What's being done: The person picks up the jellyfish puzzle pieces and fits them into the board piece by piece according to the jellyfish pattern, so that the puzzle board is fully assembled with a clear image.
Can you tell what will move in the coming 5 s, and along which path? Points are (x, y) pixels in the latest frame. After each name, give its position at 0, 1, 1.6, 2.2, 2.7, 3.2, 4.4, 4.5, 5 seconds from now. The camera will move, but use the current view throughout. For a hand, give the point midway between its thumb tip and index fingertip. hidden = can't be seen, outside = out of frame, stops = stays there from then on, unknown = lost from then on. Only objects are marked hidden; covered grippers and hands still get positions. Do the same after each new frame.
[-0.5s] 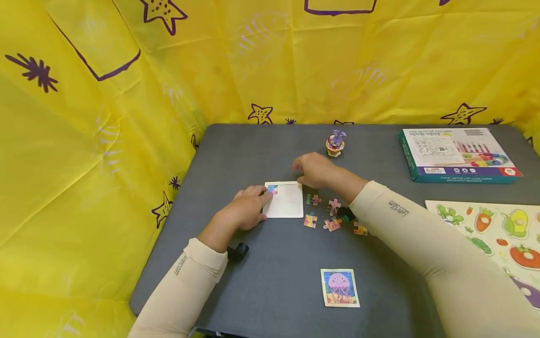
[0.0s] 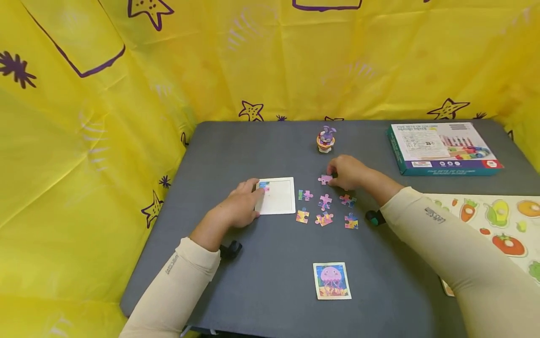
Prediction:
pink jellyfish head edge puzzle piece: (325, 179) (273, 185) stops
blue and pink corner puzzle piece: (346, 182) (346, 182) (345, 182) (345, 181) (304, 180) (286, 186) stops
green and pink edge puzzle piece: (305, 195) (305, 195) (305, 195) (305, 195) (305, 195) (305, 195) (304, 194) (304, 191) (267, 197)
left hand: (260, 202) (269, 199) (270, 200) (273, 199) (274, 198) (279, 198) (269, 194) (264, 195) (261, 199)
right hand: (327, 181) (275, 184) (299, 173) (344, 182) (305, 179) (285, 187) (308, 195) (306, 193) (270, 197)

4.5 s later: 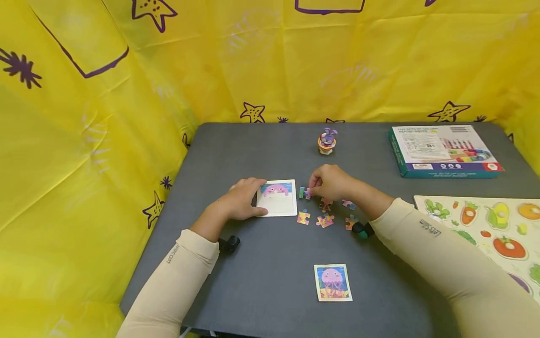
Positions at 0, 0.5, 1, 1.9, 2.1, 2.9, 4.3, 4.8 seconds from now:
green and pink edge puzzle piece: (305, 192) (268, 198) (265, 198) (266, 199) (265, 199) hidden hidden hidden
pink and purple center puzzle piece: (326, 205) hidden hidden hidden hidden (325, 201) (276, 199) (276, 198)
right hand: (307, 194) (271, 198) (268, 197) (269, 196) (268, 194) (323, 203) (277, 194) (277, 192)

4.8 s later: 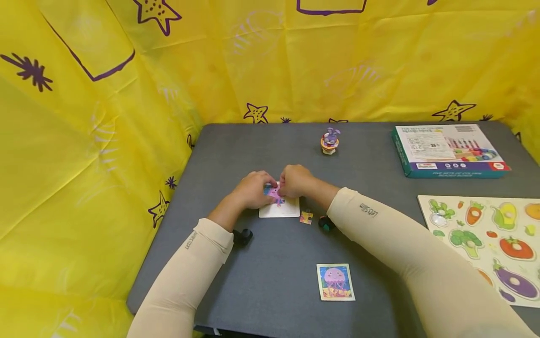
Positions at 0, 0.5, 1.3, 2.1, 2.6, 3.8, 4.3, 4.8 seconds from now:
pink and blue edge puzzle piece: hidden (352, 200) (323, 194) (288, 197) stops
yellow-orange corner puzzle piece: (305, 217) (305, 217) (305, 217) (305, 217) (305, 217) (278, 206) (267, 207) (267, 208)
left hand: (273, 194) (282, 197) (280, 196) (282, 193) (282, 194) (262, 209) stops
right hand: (280, 192) (328, 191) (324, 194) (288, 195) (296, 196) (277, 203) (266, 207) (268, 201)

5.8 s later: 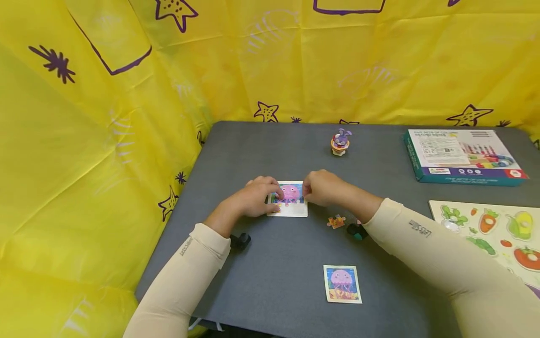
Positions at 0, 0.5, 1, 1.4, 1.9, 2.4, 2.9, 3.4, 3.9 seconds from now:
orange and pink edge puzzle piece: (337, 222) (335, 222) (301, 208) (286, 207) (287, 208) (288, 209) hidden hidden hidden
orange and blue corner puzzle piece: hidden (363, 228) (363, 228) hidden hidden hidden (363, 225) (343, 217) (300, 206)
left hand: (278, 205) (282, 207) (279, 206) (279, 204) (280, 204) (282, 203) (292, 205) stops
right hand: (303, 201) (336, 224) (303, 207) (287, 207) (291, 203) (304, 200) (356, 222) (341, 214) (300, 203)

